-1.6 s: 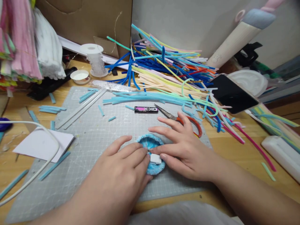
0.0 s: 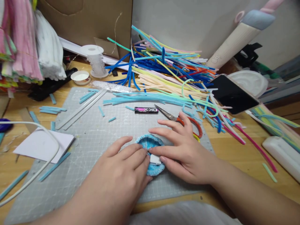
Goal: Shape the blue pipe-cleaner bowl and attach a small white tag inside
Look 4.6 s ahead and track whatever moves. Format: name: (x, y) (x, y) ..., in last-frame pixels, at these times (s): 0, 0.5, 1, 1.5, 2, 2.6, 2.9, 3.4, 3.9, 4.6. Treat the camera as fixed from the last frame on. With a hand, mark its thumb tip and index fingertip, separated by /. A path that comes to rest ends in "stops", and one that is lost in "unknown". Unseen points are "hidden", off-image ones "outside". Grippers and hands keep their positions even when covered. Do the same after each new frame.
left hand: (154, 169)/(153, 163) (155, 169)/(152, 164) (154, 169)/(154, 165) (155, 169)/(153, 163) (155, 169)/(153, 164) (155, 170)/(154, 162) (155, 173)/(153, 164) (152, 173)/(149, 169) (148, 168)/(150, 160) (148, 171)/(146, 164)
right hand: (162, 157)/(151, 156) (162, 154)/(151, 155) (164, 155)/(151, 153) (161, 151)/(149, 149) (162, 157)/(150, 155) (160, 160)/(149, 153) (159, 159)/(149, 153) (165, 154)/(152, 152) (163, 159)/(148, 154) (163, 162)/(151, 156)

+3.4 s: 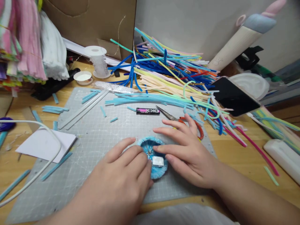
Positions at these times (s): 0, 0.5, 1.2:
left hand: (154, 174)/(151, 170) (150, 169)/(151, 161) (150, 172)/(148, 165)
right hand: (166, 156)/(154, 153) (165, 161)/(150, 155) (165, 163)/(152, 157)

